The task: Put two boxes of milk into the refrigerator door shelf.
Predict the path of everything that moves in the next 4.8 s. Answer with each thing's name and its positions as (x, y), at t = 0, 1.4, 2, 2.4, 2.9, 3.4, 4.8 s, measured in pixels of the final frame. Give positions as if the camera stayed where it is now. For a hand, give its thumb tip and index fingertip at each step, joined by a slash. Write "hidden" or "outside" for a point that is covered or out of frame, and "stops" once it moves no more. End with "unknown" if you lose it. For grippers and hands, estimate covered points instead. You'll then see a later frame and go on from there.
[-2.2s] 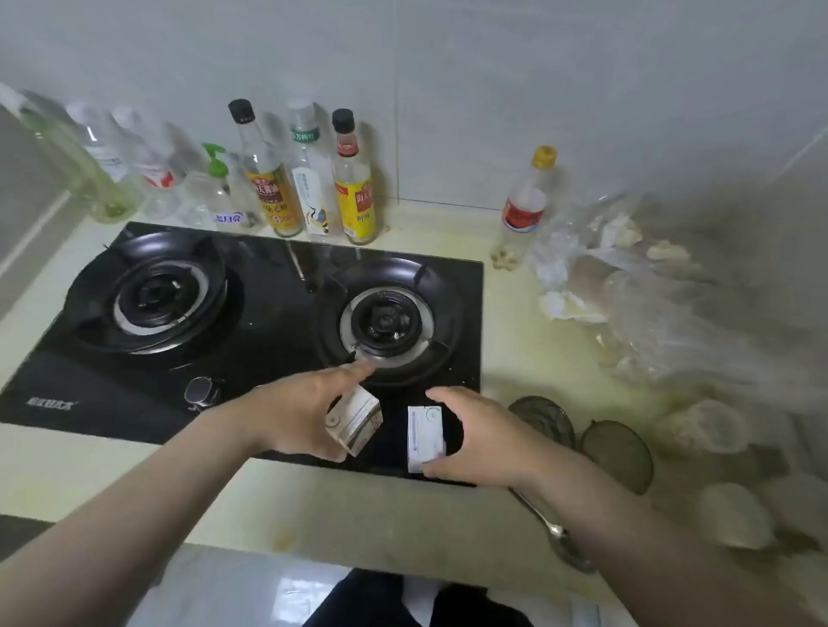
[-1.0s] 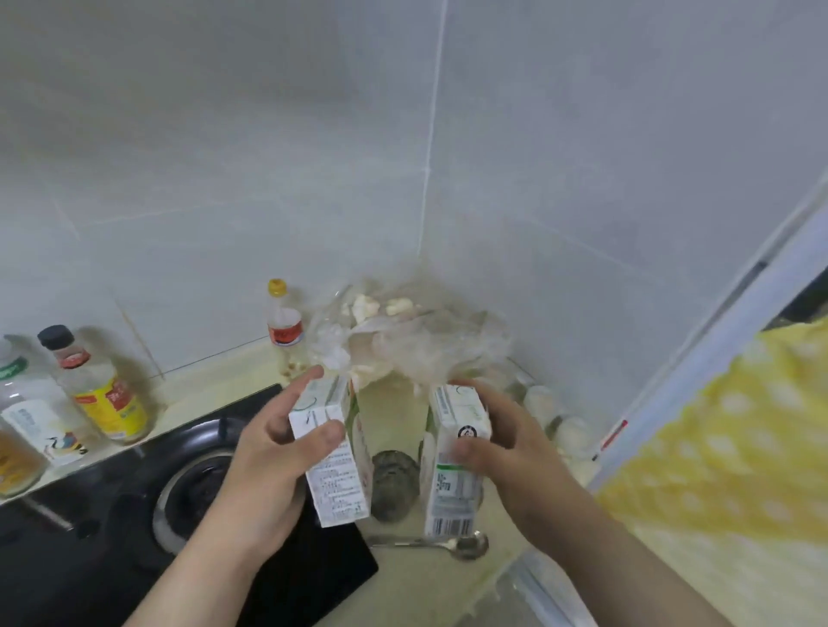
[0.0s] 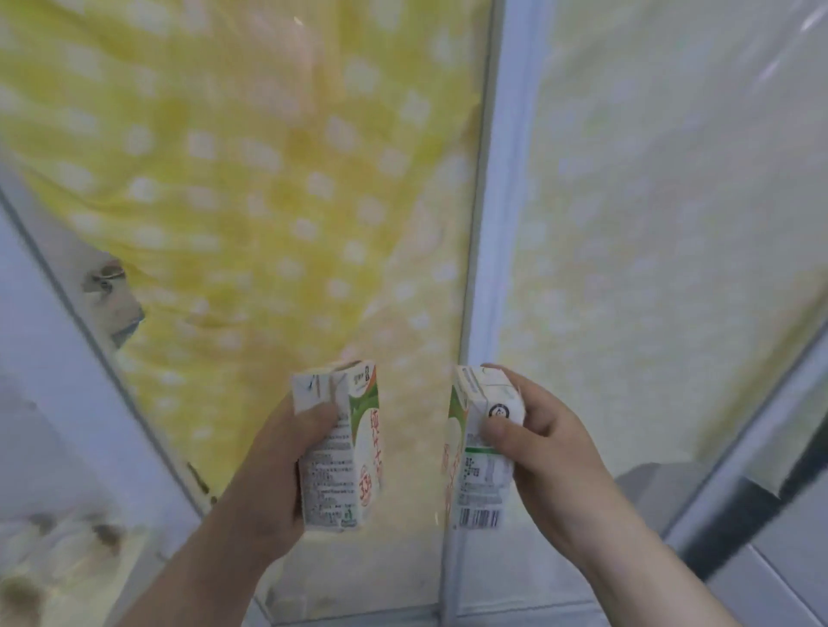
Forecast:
small white milk carton: (339, 446) outside outside outside outside outside hidden
small white milk carton: (481, 446) outside outside outside outside outside hidden
left hand: (344, 440)/(363, 380) outside outside outside outside outside unknown
right hand: (470, 436)/(461, 376) outside outside outside outside outside unknown

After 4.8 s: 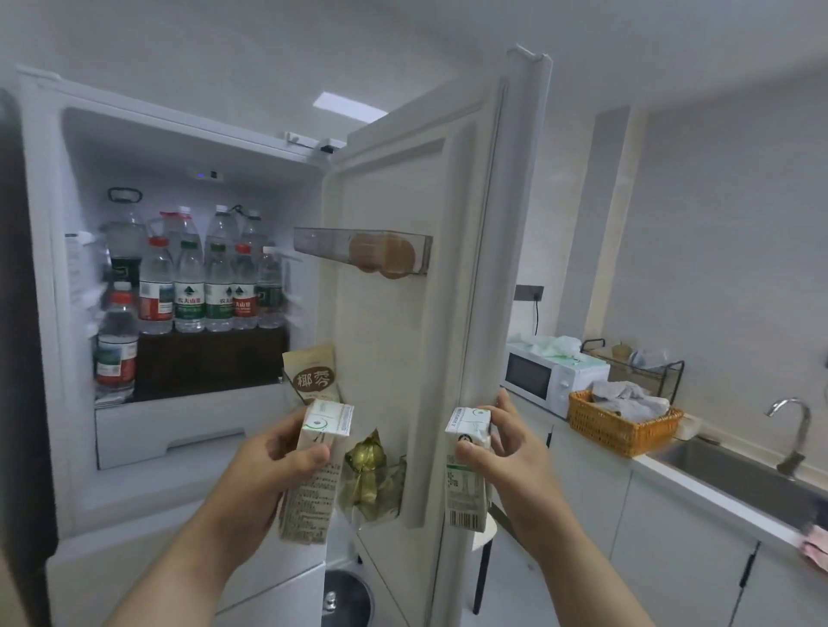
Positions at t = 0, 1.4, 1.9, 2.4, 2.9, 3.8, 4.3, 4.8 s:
small white milk carton: (317, 471) (407, 430) (325, 416) (310, 361) (339, 344) (345, 361) (348, 383) (343, 380)
small white milk carton: (468, 468) (521, 429) (409, 420) (375, 368) (387, 362) (371, 377) (368, 389) (362, 390)
white refrigerator door: (427, 349) (445, 324) stops
left hand: (340, 467)/(350, 417) (413, 417)/(398, 395) (330, 402)/(327, 386) (312, 355)/(326, 342) (340, 338)/(351, 323) (350, 365)/(365, 354) (349, 389)/(367, 376) (341, 383)/(364, 376)
right hand: (454, 451)/(456, 414) (505, 417)/(508, 391) (397, 403)/(410, 379) (374, 351)/(398, 344) (390, 353)/(406, 334) (367, 380)/(388, 362) (363, 389)/(387, 375) (361, 392)/(375, 376)

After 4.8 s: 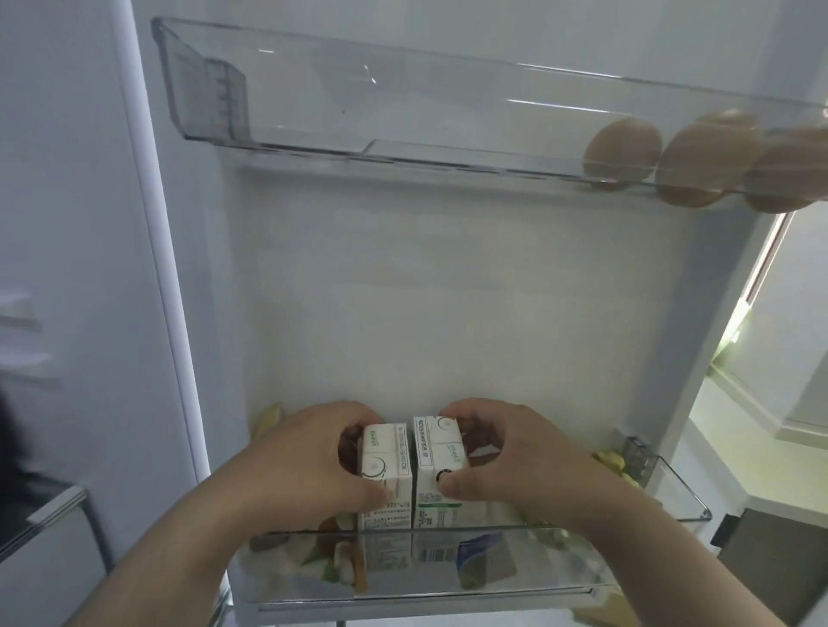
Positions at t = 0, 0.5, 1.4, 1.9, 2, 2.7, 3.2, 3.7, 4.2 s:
small white milk carton: (386, 491) (388, 490) (409, 522) (409, 522) (409, 522) (409, 522) (409, 522) (409, 522) hidden
small white milk carton: (440, 487) (441, 490) (453, 511) stops
white refrigerator door: (466, 278) (466, 278) (466, 278) (466, 278) (466, 278) (436, 296) (447, 297) (511, 333) (606, 409)
left hand: (388, 500)/(393, 445) (392, 500)/(392, 449) (407, 474)/(388, 384) (536, 477)/(486, 391) (593, 491)/(532, 396) (752, 587)/(735, 528) (745, 615)/(719, 543) outside outside
right hand: (439, 493)/(431, 438) (444, 500)/(433, 448) (454, 451)/(444, 399) (599, 443)/(569, 408) (646, 448)/(617, 409) (700, 434)/(714, 348) (732, 409)/(730, 339) (780, 517)/(784, 475) outside

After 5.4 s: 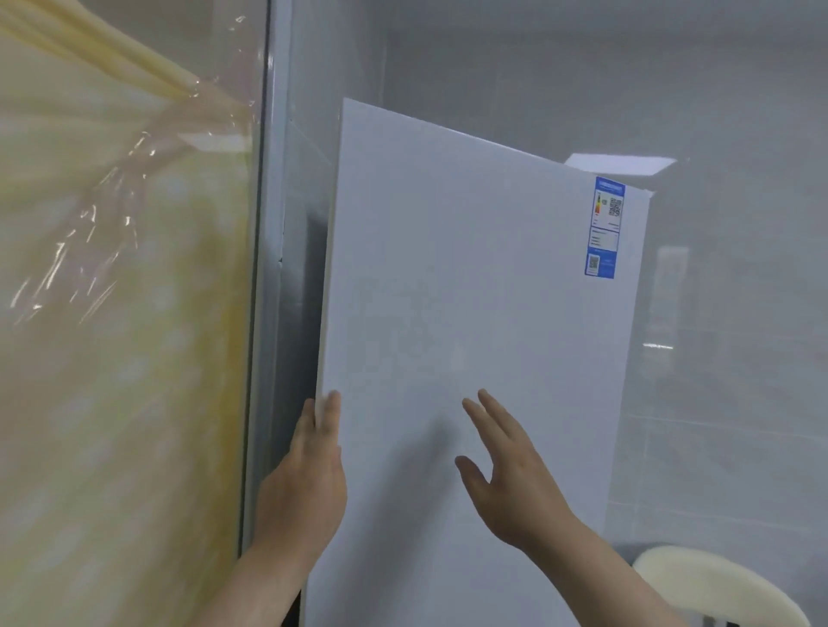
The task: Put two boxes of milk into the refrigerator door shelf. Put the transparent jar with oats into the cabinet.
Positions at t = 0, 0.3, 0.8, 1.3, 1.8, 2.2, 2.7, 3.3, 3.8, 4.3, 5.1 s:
white refrigerator door: (472, 401) (467, 373) (475, 376) (465, 367) (451, 352) (451, 352) hidden hidden hidden hidden hidden
left hand: (336, 451)/(328, 390) (364, 444)/(351, 394) (366, 434)/(353, 377) (371, 429)/(378, 399) (496, 562)/(504, 566) outside outside unknown
right hand: (459, 453)/(464, 394) (439, 423)/(442, 380) (438, 415)/(440, 379) (447, 425)/(440, 386) (596, 584)/(582, 550) outside unknown

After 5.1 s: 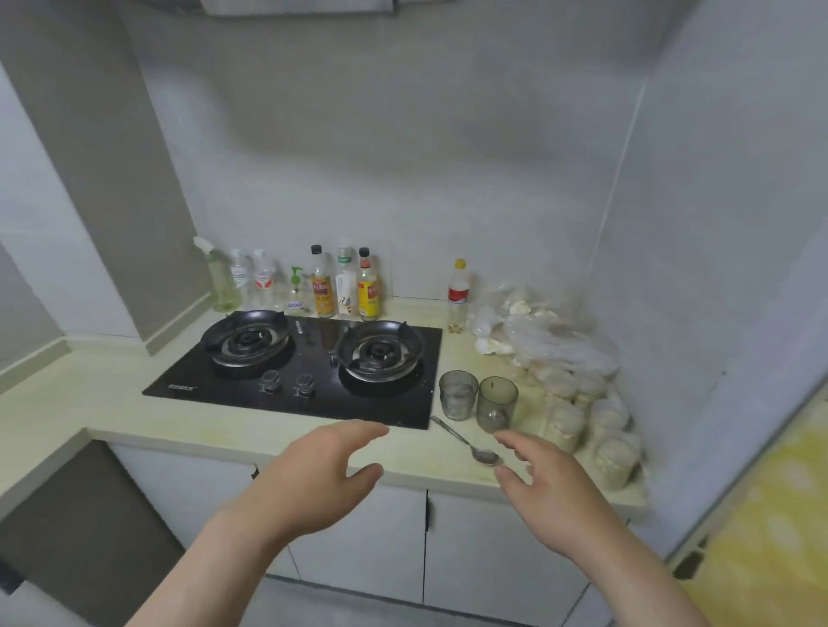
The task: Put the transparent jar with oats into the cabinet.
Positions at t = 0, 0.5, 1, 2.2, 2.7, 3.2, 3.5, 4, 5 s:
transparent jar of oats: (563, 425) (563, 425) (563, 425) (539, 395) (529, 406) (520, 395) (509, 379) (498, 301) outside
transparent jar of oats: (615, 462) (615, 462) (615, 462) (615, 462) (615, 462) (611, 445) (591, 395) (569, 286) outside
left hand: (380, 456)/(392, 413) (444, 410)/(453, 386) (475, 394)/(484, 380) (538, 392)/(531, 365) (541, 400)/(535, 372) (535, 393)/(529, 363) (523, 378)/(519, 347) (521, 290)/(509, 265) outside
right hand: (496, 465)/(488, 431) (548, 431)/(544, 406) (561, 422)/(568, 401) (544, 369)/(549, 348) (578, 386)/(581, 379) (599, 451)/(608, 430) (582, 401)/(597, 370) (563, 294)/(571, 260) outside

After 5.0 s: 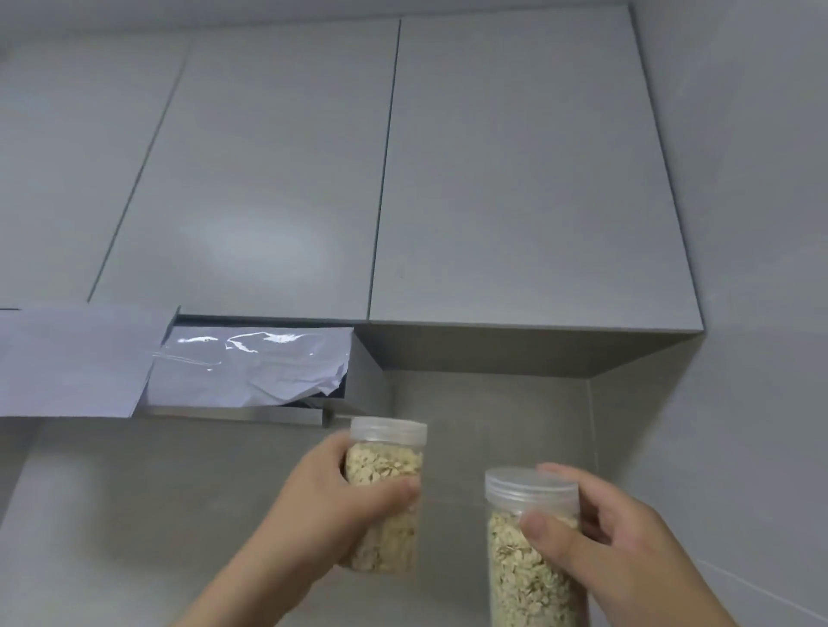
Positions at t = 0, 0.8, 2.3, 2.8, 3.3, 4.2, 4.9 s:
transparent jar of oats: (383, 495) (410, 337) (385, 277) (430, 213) outside outside (781, 87)
transparent jar of oats: (534, 552) (530, 430) (495, 339) (674, 274) hidden hidden hidden
white cabinet door: (528, 175) (532, 168) (477, 73) outside hidden hidden hidden
left hand: (417, 508)/(400, 463) (444, 328)/(405, 316) (423, 277)/(402, 239) (494, 207)/(457, 165) outside unknown
right hand: (550, 573)/(519, 472) (499, 397)/(521, 379) (493, 308)/(502, 281) (617, 244)/(600, 231) outside/(822, 65) unknown

